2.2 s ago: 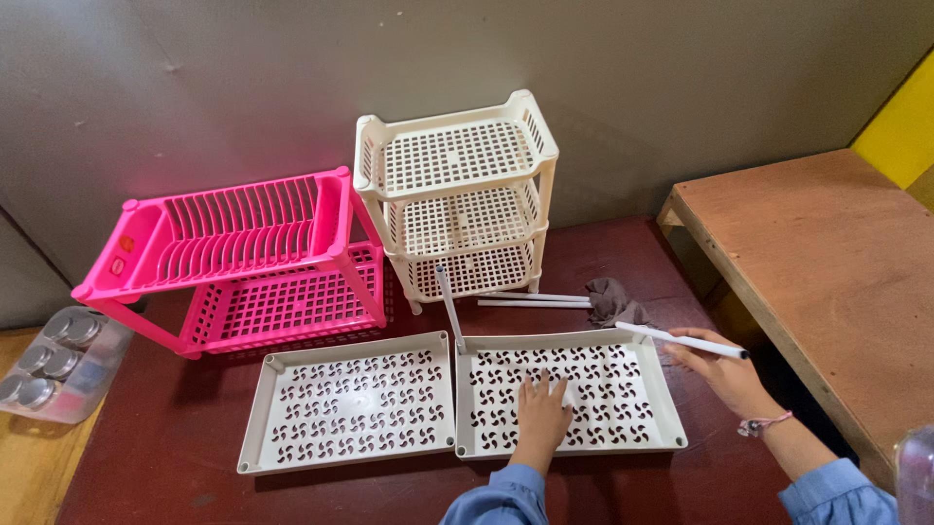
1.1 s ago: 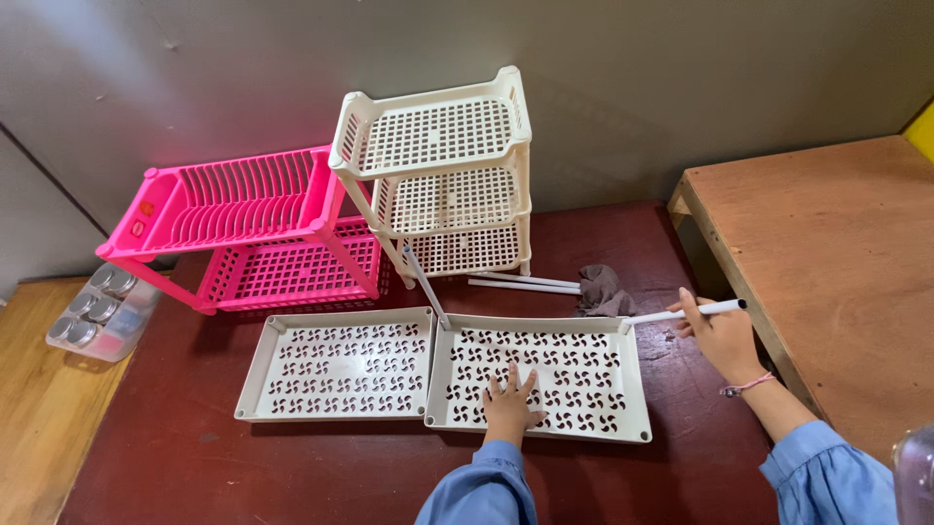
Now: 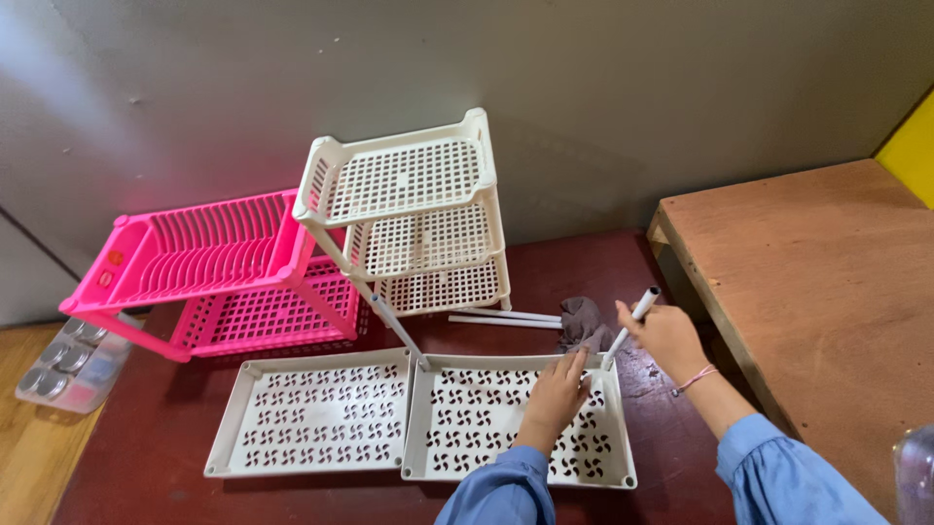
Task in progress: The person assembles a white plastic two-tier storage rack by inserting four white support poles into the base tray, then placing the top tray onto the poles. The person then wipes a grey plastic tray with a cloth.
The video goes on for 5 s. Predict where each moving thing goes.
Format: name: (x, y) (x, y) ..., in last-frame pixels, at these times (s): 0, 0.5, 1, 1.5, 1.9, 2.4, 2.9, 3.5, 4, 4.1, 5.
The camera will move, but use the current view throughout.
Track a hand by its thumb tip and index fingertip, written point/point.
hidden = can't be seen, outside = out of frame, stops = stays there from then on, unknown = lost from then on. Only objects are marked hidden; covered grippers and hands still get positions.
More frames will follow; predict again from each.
white support pole: (629, 328) (637, 312) (628, 311) (625, 310) (629, 311) (634, 310) (630, 312) (622, 312) (632, 308) (638, 306) (590, 305)
left hand: (593, 380)/(586, 342) (673, 289)/(642, 263) (634, 296)/(656, 267) (638, 294)/(638, 278) (630, 302)/(651, 285) (639, 299)/(647, 279) (633, 304)/(647, 288) (628, 300)/(634, 294) (644, 312)/(647, 284) (648, 298)/(655, 272) (525, 316)/(509, 322)
right hand: (618, 316)/(630, 328) (644, 313)/(643, 317) (629, 338)/(625, 327) (633, 328)/(635, 321) (630, 339)/(633, 332) (649, 330)/(646, 317) (638, 333)/(634, 328) (627, 328)/(625, 323) (633, 326)/(631, 325) (634, 331)/(628, 330) (646, 284)/(637, 283)

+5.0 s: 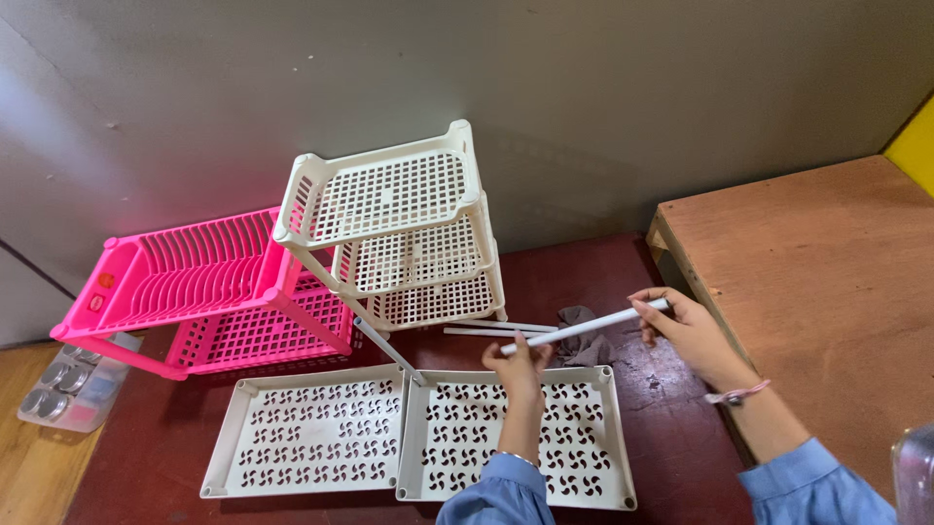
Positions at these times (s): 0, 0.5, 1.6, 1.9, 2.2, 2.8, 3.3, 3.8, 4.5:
white support pole: (584, 327) (617, 339) stops
left hand: (517, 337)/(502, 342) (603, 357)/(607, 344) (624, 356)/(613, 353) (625, 357)/(614, 354) (626, 356)/(614, 349) (618, 346)/(620, 348) (613, 342)/(624, 330) stops
right hand: (641, 307)/(631, 305) (615, 322)/(625, 315) (611, 324)/(620, 320) (613, 323)/(621, 319) (612, 324)/(622, 318) (606, 331)/(632, 331) (625, 324)/(621, 312) stops

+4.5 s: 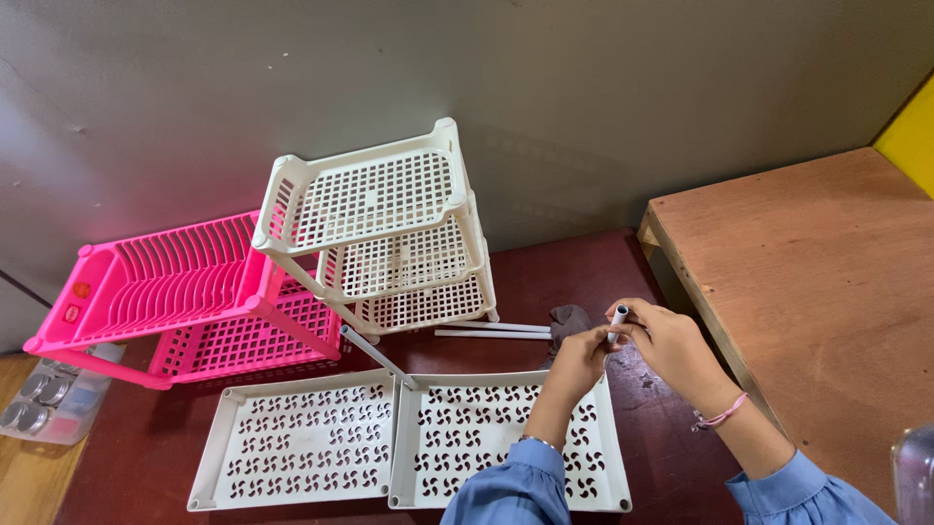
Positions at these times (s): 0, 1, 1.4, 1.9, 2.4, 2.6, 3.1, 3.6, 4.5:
left hand: (607, 346)/(622, 331) (614, 349)/(613, 336) (608, 346)/(613, 336) (604, 353)/(618, 340) (601, 348)/(613, 338) (602, 352)/(619, 336) (615, 358)/(617, 359) (530, 352)/(528, 331) (533, 355)/(520, 344)

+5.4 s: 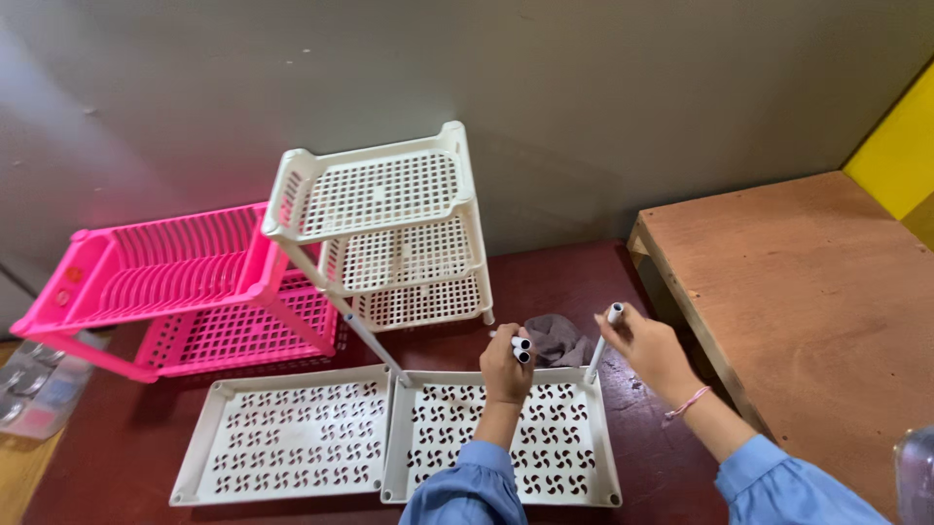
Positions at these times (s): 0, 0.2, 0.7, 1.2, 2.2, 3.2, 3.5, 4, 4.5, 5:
white support pole: (601, 346) (607, 343) (616, 324) stops
white support pole: (517, 349) (507, 375) (516, 415) (549, 436) (588, 468) (663, 459) (675, 478) (688, 482) (693, 484) (695, 495)
white support pole: (521, 362) (508, 388) (514, 426) (538, 437) (523, 444) (550, 442) (553, 468) (556, 462) (553, 459) (574, 445)
left hand: (525, 331)/(521, 333) (519, 351)/(520, 356) (526, 397)/(526, 405) (554, 422)/(561, 402) (538, 424)/(544, 421) (577, 440)/(571, 432) (598, 479)/(576, 472) (581, 479)/(576, 471) (583, 476)/(575, 470) (594, 446)/(582, 440)
right hand: (597, 326)/(613, 328) (600, 340)/(618, 341) (619, 321)/(638, 291) (555, 431)/(548, 400) (586, 448)/(587, 432) (651, 412)/(666, 423) (656, 428)/(676, 444) (667, 436)/(683, 451) (657, 443)/(685, 454) (653, 455)/(697, 464)

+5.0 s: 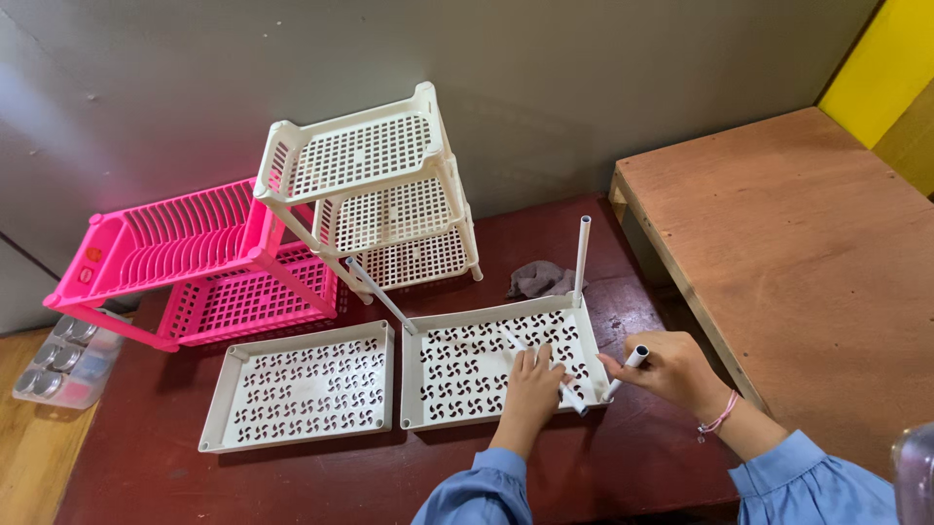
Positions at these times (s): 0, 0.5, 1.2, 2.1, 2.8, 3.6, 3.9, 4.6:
white support pole: (623, 375) (627, 378) (612, 372) (626, 370) (640, 353) (577, 342) (573, 352) (621, 366)
white support pole: (544, 370) (518, 400) (508, 405) stops
left hand: (568, 376)/(557, 373) (566, 398)/(533, 379) (604, 383)/(619, 374) (622, 378)/(645, 371) (618, 407)/(619, 390) (536, 321)/(537, 302) (589, 332)/(598, 297) (625, 365)/(663, 332)
right hand: (603, 362)/(642, 366) (608, 373)/(628, 374) (611, 372)/(591, 330) (625, 363)/(646, 345) (667, 310)/(666, 299) (649, 347)/(645, 349) (618, 393)/(597, 357) (629, 384)/(635, 382)

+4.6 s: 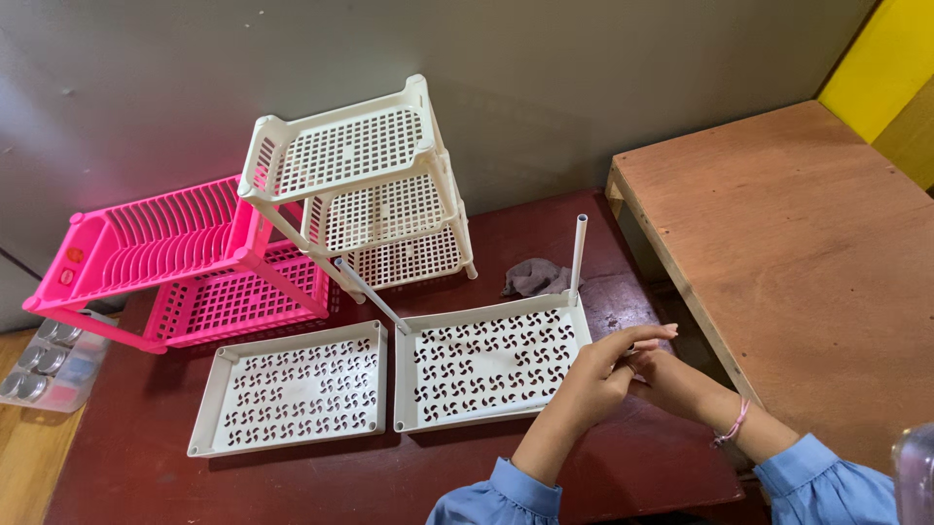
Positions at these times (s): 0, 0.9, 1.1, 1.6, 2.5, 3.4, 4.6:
white support pole: (622, 367) (622, 376) (632, 368) (619, 373) (622, 376) (623, 389) (612, 384)
left hand: (626, 368)/(666, 334) (650, 377)/(666, 359) (644, 371)/(649, 344) (614, 372)/(639, 358) (629, 380)/(651, 358) (632, 389)/(661, 386) (619, 381)/(649, 368)
right hand: (628, 384)/(634, 382) (633, 385)/(625, 376) (635, 364)/(628, 367) (621, 395)/(628, 380) (645, 388)/(638, 381) (635, 400)/(645, 394) (645, 404)/(648, 392)

